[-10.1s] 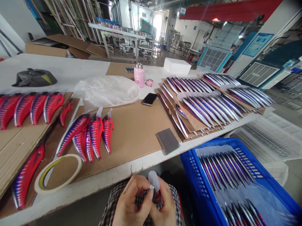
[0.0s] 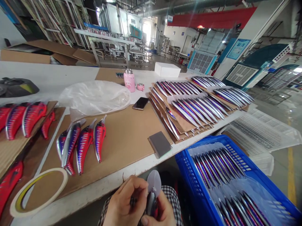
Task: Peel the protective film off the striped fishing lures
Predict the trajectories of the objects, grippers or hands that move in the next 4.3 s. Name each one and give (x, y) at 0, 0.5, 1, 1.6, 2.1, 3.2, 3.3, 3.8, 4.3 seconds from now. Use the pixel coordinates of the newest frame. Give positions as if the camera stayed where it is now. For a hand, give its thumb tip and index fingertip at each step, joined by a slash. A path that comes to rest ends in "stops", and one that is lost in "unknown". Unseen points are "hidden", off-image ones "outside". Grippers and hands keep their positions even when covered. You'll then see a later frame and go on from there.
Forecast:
left hand: (144, 189)/(146, 193) (148, 191)/(150, 187) (146, 187)/(145, 186) (147, 188)/(145, 187) (144, 188)/(144, 187) (143, 190)/(145, 189) (143, 190)/(145, 189) (143, 191)/(144, 190) (141, 194)/(142, 195)
right hand: (146, 224)/(146, 186) (139, 216)/(145, 184) (148, 216)/(150, 181) (148, 215)/(149, 182) (150, 215)/(151, 184) (151, 213)/(152, 186) (151, 213)/(152, 185) (152, 217)/(150, 185) (152, 220)/(149, 187)

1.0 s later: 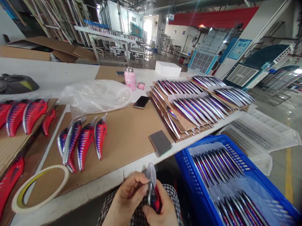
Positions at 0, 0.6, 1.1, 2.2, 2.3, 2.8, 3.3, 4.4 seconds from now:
red and purple striped fishing lure: (153, 198) (152, 199) (153, 200) (153, 202) stops
left hand: (147, 185)/(146, 183) (147, 186)/(146, 185) (144, 186)/(145, 184) (143, 188)/(145, 187) (143, 188)/(145, 187) (144, 189)/(145, 188) (142, 191)/(143, 192) (142, 189)/(144, 190)
right hand: (148, 213)/(150, 179) (148, 213)/(149, 180) (150, 212)/(151, 182) (151, 210)/(152, 184) (151, 210)/(152, 183) (152, 215)/(150, 183) (152, 217)/(149, 185) (152, 214)/(151, 184)

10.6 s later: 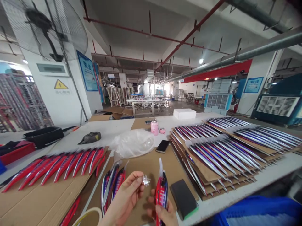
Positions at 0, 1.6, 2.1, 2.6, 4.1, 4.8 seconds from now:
red and purple striped fishing lure: (161, 195) hidden hidden outside outside outside
left hand: (144, 178)/(141, 176) outside outside outside outside outside

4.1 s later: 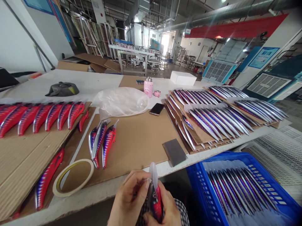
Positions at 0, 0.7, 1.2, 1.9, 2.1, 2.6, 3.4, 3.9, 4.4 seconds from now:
red and purple striped fishing lure: (156, 200) (158, 201) (158, 201) (158, 204) (158, 204) (159, 208) (162, 202) stops
left hand: (148, 183)/(151, 182) (150, 186)/(151, 183) (148, 185)/(149, 185) (148, 188)/(146, 188) (148, 190)/(146, 190) (150, 191)/(146, 191) (149, 188)/(149, 196) (148, 188)/(146, 196) (147, 187)/(146, 190)
right hand: (152, 216)/(156, 183) (157, 216)/(158, 183) (157, 215)/(158, 182) (159, 216)/(157, 185) (159, 216)/(157, 186) (161, 222)/(157, 187) (163, 216)/(160, 184) (163, 213)/(161, 184) (166, 212)/(161, 185)

